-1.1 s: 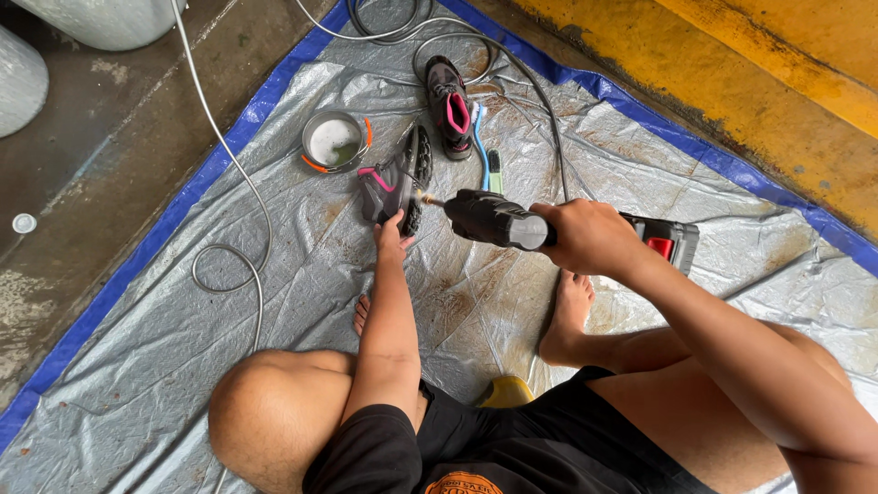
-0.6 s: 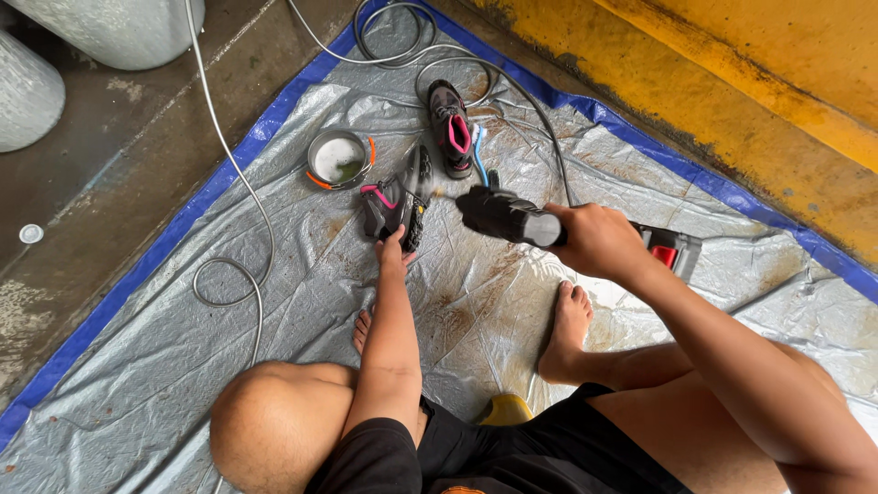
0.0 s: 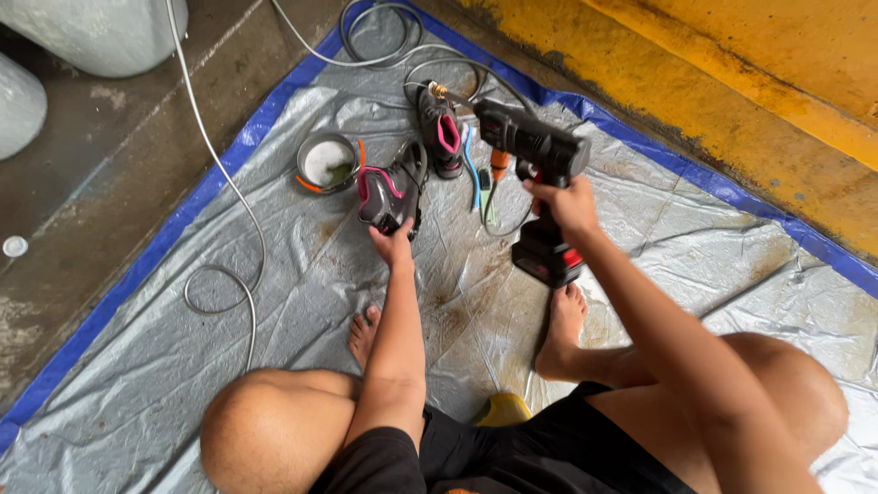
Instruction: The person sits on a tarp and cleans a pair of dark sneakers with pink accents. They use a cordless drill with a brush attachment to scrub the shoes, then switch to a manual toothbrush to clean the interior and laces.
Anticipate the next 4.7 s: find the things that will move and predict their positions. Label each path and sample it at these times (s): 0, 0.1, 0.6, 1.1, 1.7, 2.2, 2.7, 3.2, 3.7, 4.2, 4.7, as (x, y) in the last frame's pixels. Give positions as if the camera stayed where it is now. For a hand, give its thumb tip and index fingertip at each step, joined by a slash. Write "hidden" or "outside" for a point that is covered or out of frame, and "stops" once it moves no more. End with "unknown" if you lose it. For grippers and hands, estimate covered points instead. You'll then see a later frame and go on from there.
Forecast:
black cordless pressure washer gun: (538, 148) (531, 156) (544, 166) (548, 157) (552, 136) (534, 137) (531, 130) (534, 126) (541, 133) stops
dark sneaker with pink lining: (394, 191) (395, 186) (425, 187) (429, 174) (426, 171) (425, 166) (417, 154) (417, 154) (417, 175) (421, 187) (425, 195)
left hand: (415, 212)/(375, 219) (416, 213)/(374, 213) (439, 212)/(405, 192) (435, 199)/(419, 165) (439, 201)/(434, 181) (434, 196)/(431, 183) (466, 172)/(467, 154) (459, 179)/(456, 159) (440, 215)/(433, 196) (439, 219)/(441, 211) (441, 228)/(430, 214)
right hand: (521, 183)/(532, 200) (510, 188)/(519, 204) (521, 184)/(526, 194) (531, 171)/(534, 180) (543, 152)/(547, 163) (527, 152)/(528, 165) (522, 146)/(529, 159) (525, 151)/(549, 147) (476, 208)/(471, 192) (466, 222)/(465, 212) (470, 188)/(483, 188)

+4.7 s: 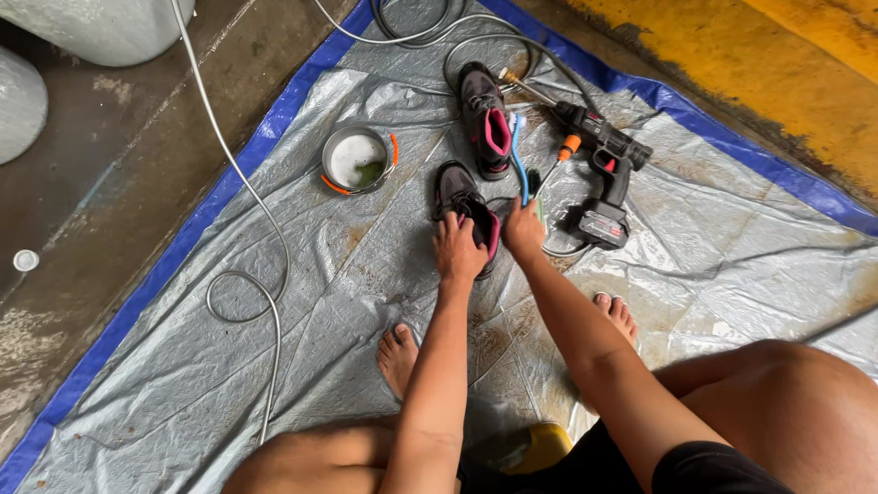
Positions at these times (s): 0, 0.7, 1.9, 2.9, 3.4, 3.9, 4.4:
dark sneaker with pink lining: (466, 213) (466, 215) (448, 229) (455, 233) (459, 227) (458, 227) (467, 226)
blue long-handled brush: (520, 163) (522, 171) (514, 192) (494, 204) (486, 204) (482, 215) (484, 208)
left hand: (482, 247)/(471, 231) (470, 208)/(461, 195) (443, 231)/(438, 213) (431, 212)/(422, 210) (451, 228)/(439, 207) (443, 232)/(434, 209) (455, 227)/(449, 209)
right hand: (516, 199)/(530, 197) (518, 197)/(516, 202) (533, 214)/(513, 226) (487, 235)/(497, 236) (479, 237)/(487, 234) (482, 243)/(487, 241) (486, 238)/(492, 240)

